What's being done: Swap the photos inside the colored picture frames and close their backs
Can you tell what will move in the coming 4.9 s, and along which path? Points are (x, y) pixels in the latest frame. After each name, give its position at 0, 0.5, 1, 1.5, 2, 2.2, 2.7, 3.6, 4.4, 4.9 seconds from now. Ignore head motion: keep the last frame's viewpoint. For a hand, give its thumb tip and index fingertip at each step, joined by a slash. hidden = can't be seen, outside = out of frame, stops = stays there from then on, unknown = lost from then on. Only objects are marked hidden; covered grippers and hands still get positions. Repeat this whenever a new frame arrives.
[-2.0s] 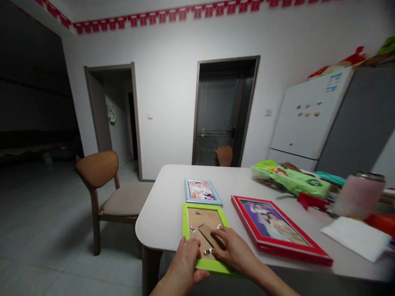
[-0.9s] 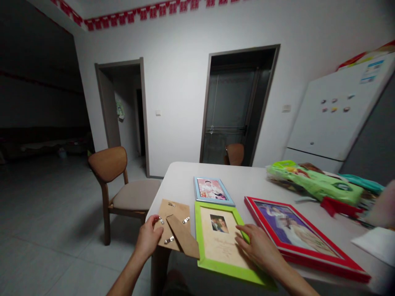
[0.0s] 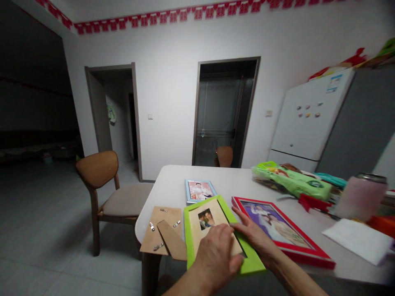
photo of woman in yellow dress with cream insert: (211, 228) (183, 227) (184, 227) (191, 213) (215, 202) (207, 190) (228, 214) (216, 233) (210, 239) (219, 230)
left hand: (241, 257)/(238, 230) (165, 231)/(164, 218) (172, 226)/(168, 216) (170, 212)/(166, 203) (197, 217)/(198, 209) (191, 209)/(192, 200) (218, 245)/(222, 243) (209, 265)/(206, 242) (174, 270)/(177, 237) (155, 259)/(158, 232)
right hand: (232, 221)/(233, 207) (237, 230)/(233, 216) (235, 232)/(232, 220) (228, 229)/(224, 217) (216, 221)/(207, 221) (208, 250)/(202, 252) (223, 207)/(217, 202) (220, 219)/(220, 220) (201, 220)/(199, 210) (185, 226)/(185, 219)

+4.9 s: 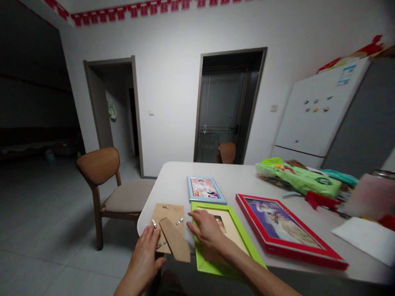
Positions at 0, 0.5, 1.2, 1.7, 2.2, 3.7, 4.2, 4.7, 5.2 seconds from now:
green picture frame: (221, 236) (221, 236) (227, 236) (229, 237) (227, 238) (219, 236) (217, 236) (222, 239) (252, 216)
brown backing board with stand: (167, 229) (184, 221) (220, 232) (221, 233) (221, 233) (216, 231) (214, 235) (221, 236) (259, 209)
left hand: (158, 257)/(160, 230) (182, 249)/(181, 227) (223, 264)/(218, 251) (227, 277)/(216, 241) (225, 278)/(215, 242) (220, 279)/(213, 250) (220, 285)/(211, 245) (229, 293)/(226, 257) (245, 241)/(238, 235)
right hand: (188, 224)/(187, 217) (199, 241)/(191, 225) (239, 251)/(227, 237) (234, 229)/(233, 234) (236, 231)/(232, 233) (207, 232)/(203, 231) (206, 208)/(209, 212) (219, 202)/(219, 207) unknown

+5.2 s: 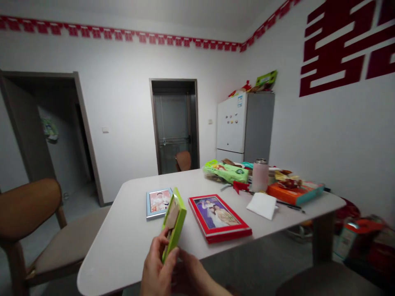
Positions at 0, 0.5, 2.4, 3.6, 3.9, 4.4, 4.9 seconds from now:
green picture frame: (173, 224) (209, 206) (215, 214) stops
photo of woman in yellow dress with cream insert: hidden (208, 204) (214, 213) stops
light blue picture frame: (159, 202) (159, 202) (155, 219) (164, 247) stops
brown backing board with stand: hidden hidden (163, 218) (162, 245) (162, 245) (161, 246) (158, 243)
left hand: (175, 248)/(173, 243) (198, 222)/(192, 215) unknown

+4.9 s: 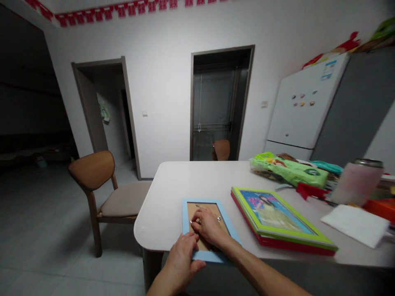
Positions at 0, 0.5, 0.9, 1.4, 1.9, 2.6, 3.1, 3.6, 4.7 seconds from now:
light blue picture frame: (208, 229) (207, 230) (209, 230) (212, 244) (211, 229) (213, 227) (210, 229) (212, 231) (211, 232)
brown backing board with stand: (206, 225) (206, 227) (206, 227) (194, 214) (165, 221) (156, 226) stops
pink portrait photo with cream insert: hidden hidden hidden hidden (208, 226) (208, 222) (180, 215) (181, 224) (198, 219)
left hand: (203, 267)/(202, 237) (203, 267)/(202, 245) (202, 266)/(201, 239) (186, 223)/(184, 214) (155, 223)/(153, 219) (186, 232)/(184, 216) (172, 219)/(172, 207) (168, 236)/(165, 230) (189, 219)/(188, 210)
right hand: (193, 222)/(192, 223) (212, 248)/(209, 245) (215, 232)/(208, 222) (202, 219)/(196, 209) (221, 227)/(219, 218) (227, 214)/(227, 200) (229, 219)/(227, 207) (227, 222)/(226, 212) (211, 215)/(205, 207)

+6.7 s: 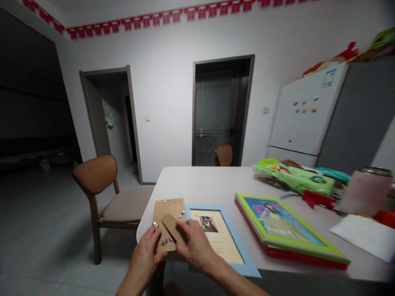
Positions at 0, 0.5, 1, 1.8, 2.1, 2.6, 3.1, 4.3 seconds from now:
brown backing board with stand: (170, 224) (212, 237) (211, 233) (213, 236) stops
left hand: (161, 252)/(162, 232) (209, 263)/(208, 248) (216, 273)/(211, 250) (216, 274)/(209, 246) (215, 275)/(208, 245) (215, 275)/(209, 246) (215, 279)/(209, 251) (218, 281)/(219, 249)
right hand: (180, 244)/(176, 225) (233, 253)/(223, 240) (227, 239)/(221, 234) (229, 232)/(224, 231) (230, 235)/(223, 229) (225, 263)/(214, 263) (203, 237)/(199, 239) (223, 211)/(220, 211)

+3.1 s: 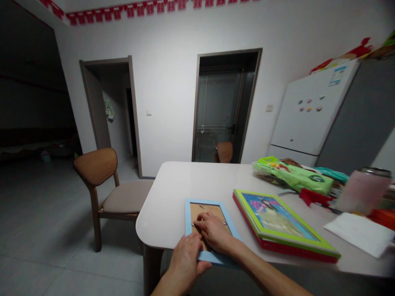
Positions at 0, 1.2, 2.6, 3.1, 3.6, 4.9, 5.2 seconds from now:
green picture frame: (276, 217) (276, 217) (274, 223) (212, 192) (207, 188) stops
light blue picture frame: (210, 230) (213, 231) (272, 208) (211, 178) (206, 176) (206, 176) (207, 182)
pink portrait photo with cream insert: hidden hidden (271, 207) (210, 178) (206, 175) (205, 174) (207, 181)
red picture frame: (285, 247) (285, 247) (288, 241) (214, 195) (208, 193) (208, 193) hidden
left hand: (210, 266)/(205, 241) (212, 269)/(214, 239) (261, 230)/(253, 215) (196, 195)/(197, 185) (193, 181)/(185, 170) (194, 175)/(204, 189) (202, 188)/(205, 191)
right hand: (200, 228)/(195, 230) (221, 204)/(218, 205) (303, 219)/(292, 223) (223, 181)/(223, 180) (223, 173)/(228, 166) (205, 181)/(206, 182) (210, 198)/(206, 192)

